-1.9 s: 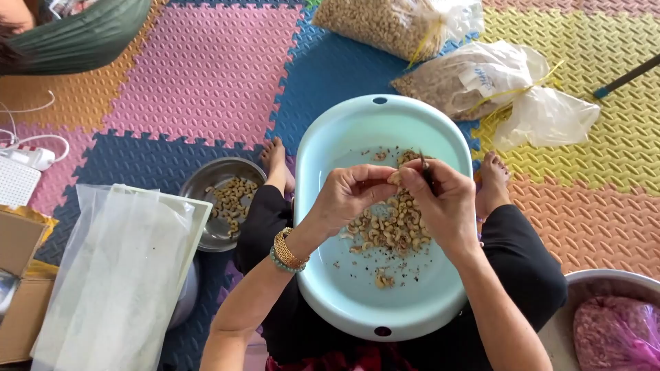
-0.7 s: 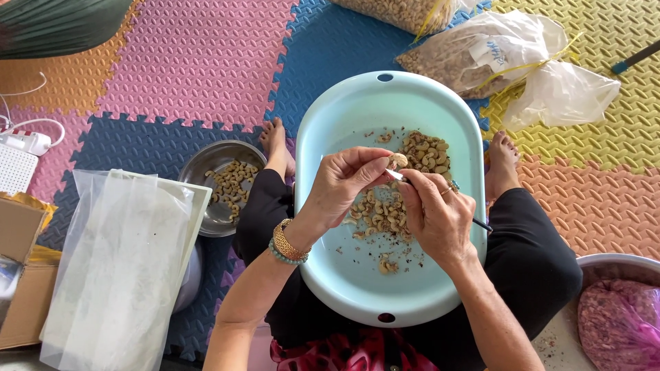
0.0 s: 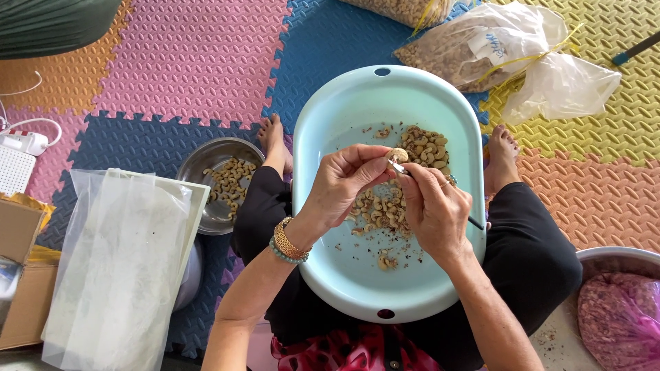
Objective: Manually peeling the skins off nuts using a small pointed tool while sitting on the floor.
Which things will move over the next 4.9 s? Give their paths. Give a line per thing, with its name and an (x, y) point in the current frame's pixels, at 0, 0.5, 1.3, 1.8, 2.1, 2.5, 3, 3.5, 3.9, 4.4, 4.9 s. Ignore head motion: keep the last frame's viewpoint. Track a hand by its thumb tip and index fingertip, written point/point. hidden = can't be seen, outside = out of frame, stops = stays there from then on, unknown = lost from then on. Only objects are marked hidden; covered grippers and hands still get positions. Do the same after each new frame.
small black-handled peeling knife: (406, 173) (406, 172) (408, 167) (406, 172) (406, 172) (414, 163) (430, 172) (410, 169) (404, 172) stops
cashew nut: (398, 155) (398, 154) (398, 153) (394, 154) (393, 157) (397, 174) (396, 169) (393, 158) stops
left hand: (383, 160)/(388, 149) (382, 159)/(388, 150) (383, 166)/(386, 151) (386, 167)/(385, 153) (384, 168)/(384, 158) (384, 178)/(387, 169) (384, 170)/(391, 161) (378, 160)/(385, 150) stops
right hand: (408, 176)/(404, 166) (406, 175)/(402, 166) (409, 172)/(405, 162) (407, 177)/(403, 168) (407, 175)/(404, 168) (419, 168)/(414, 160) (408, 174)/(403, 176) (415, 171)/(406, 159) (406, 177)/(403, 164) stops

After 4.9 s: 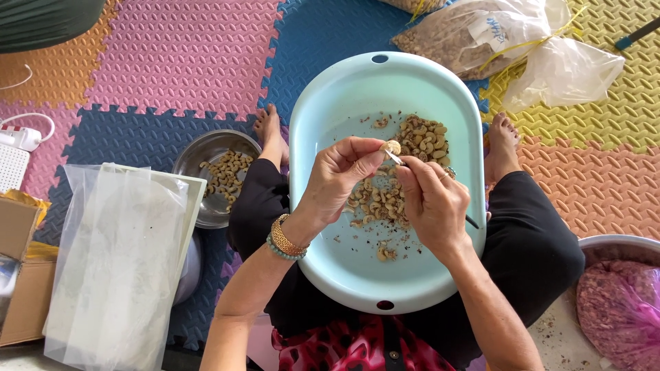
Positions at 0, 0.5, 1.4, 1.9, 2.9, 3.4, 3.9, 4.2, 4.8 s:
small black-handled peeling knife: (402, 163) (413, 156) (416, 154) (402, 164) (409, 166) (437, 170) (441, 167) (410, 178) (400, 184)
cashew nut: (392, 147) (392, 152) (392, 156) (390, 154) (392, 158) (402, 166) (396, 173) (392, 171) (386, 172)
left hand: (379, 155)/(381, 145) (381, 159)/(384, 149) (382, 158)/(384, 150) (380, 160)/(382, 150) (378, 157)/(386, 147) (388, 173)/(396, 161) (392, 184)/(403, 156) (388, 183)/(397, 156) (383, 181)/(394, 158)
right hand: (407, 168)/(401, 159) (416, 160)/(414, 148) (422, 160)/(415, 150) (408, 168)/(401, 156) (401, 167)/(402, 156) (413, 161)/(412, 162) (422, 165)/(422, 162) (412, 182)/(405, 175) (406, 188)/(403, 181)

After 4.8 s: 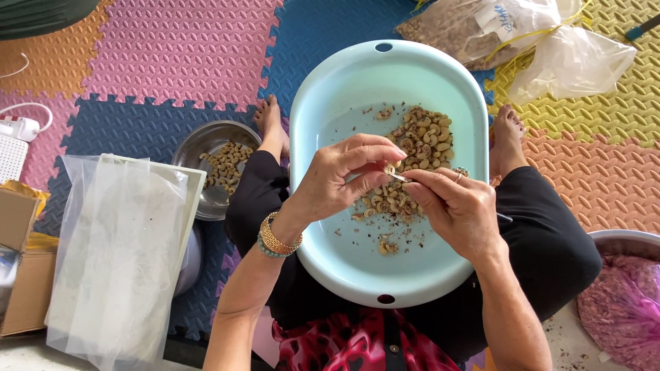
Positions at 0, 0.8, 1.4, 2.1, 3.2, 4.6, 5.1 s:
small black-handled peeling knife: (405, 179) (404, 182) (404, 179) (407, 178) (405, 178) (422, 158) (422, 161)
cashew nut: (392, 167) (389, 170) (392, 173) (393, 168) (393, 163) (221, 172) hidden
left hand: (389, 177)/(401, 153) (386, 181)/(396, 159) (385, 184)/(395, 161) (383, 185)/(391, 154) (388, 184)/(387, 157) (226, 177)/(215, 166) (328, 176)/(333, 171)
right hand: (412, 183)/(409, 175) (409, 185)/(406, 178) (411, 182)/(407, 171) (413, 182)/(404, 179) (407, 181)/(405, 172) (429, 163)/(419, 159) (428, 167)/(418, 162)

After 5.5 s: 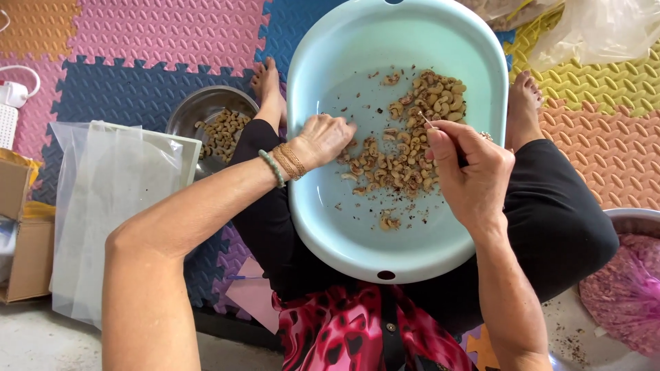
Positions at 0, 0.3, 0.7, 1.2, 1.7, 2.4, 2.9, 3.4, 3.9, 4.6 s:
small black-handled peeling knife: (430, 125) (434, 124) (450, 145) (442, 151) (450, 136) (443, 144) (450, 152) (426, 143) (404, 154) (402, 155)
cashew nut: hidden hidden (393, 131) (414, 134) (418, 130) (413, 137) (411, 140) (396, 140) (389, 138) (386, 140)
left hand: (334, 132)/(341, 136) (347, 133)/(352, 137) (390, 121)/(400, 121) (402, 130)/(413, 119) (406, 143)/(409, 124) (405, 144)/(409, 132) (411, 154)/(409, 132) (397, 156)/(393, 132) (391, 156)/(389, 131) (390, 159)/(384, 137)
right hand: (436, 133)/(427, 127) (441, 131)/(431, 125) (424, 136)/(426, 125) (417, 141)/(426, 128) (422, 139)/(420, 133) (417, 142)/(418, 137) (416, 136)/(420, 135) (427, 145)/(411, 125) (407, 162)/(399, 146) (406, 162)/(398, 149)

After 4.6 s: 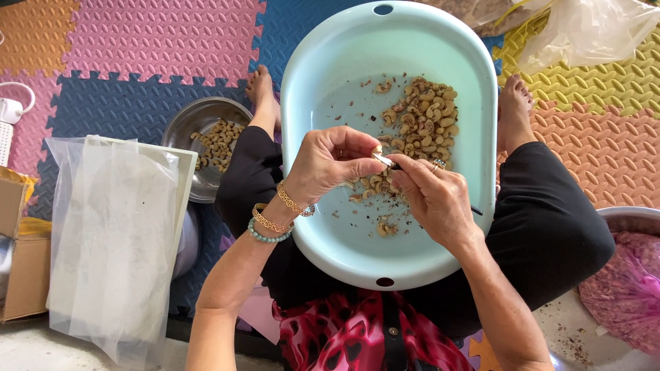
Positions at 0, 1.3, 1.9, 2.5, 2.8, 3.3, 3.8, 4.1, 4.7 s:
right hand: (398, 171)/(390, 159) (400, 168)/(391, 154) (407, 168)/(398, 160) (410, 170)/(404, 160) stops

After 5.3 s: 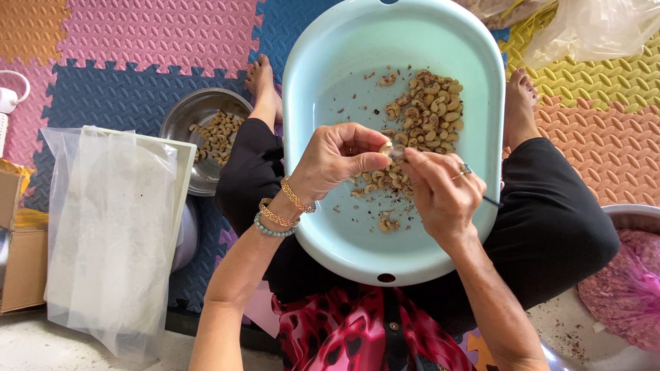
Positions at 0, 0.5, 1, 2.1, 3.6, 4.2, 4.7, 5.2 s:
small black-handled peeling knife: (403, 155) (408, 151) (402, 153) (406, 149) (405, 171) stops
cashew nut: (387, 148) (228, 89) hidden hidden hidden hidden hidden hidden
cashew nut: hidden hidden hidden (380, 139) (389, 149) stops
left hand: (386, 164)/(383, 145) (239, 98)/(222, 83) (280, 102)/(288, 87) (388, 157)/(389, 133) (388, 171)/(394, 136) stops
right hand: (411, 157)/(407, 149) (412, 155)/(407, 140) (407, 162)/(408, 145) (411, 157)/(404, 147) (411, 174)/(402, 162) stops

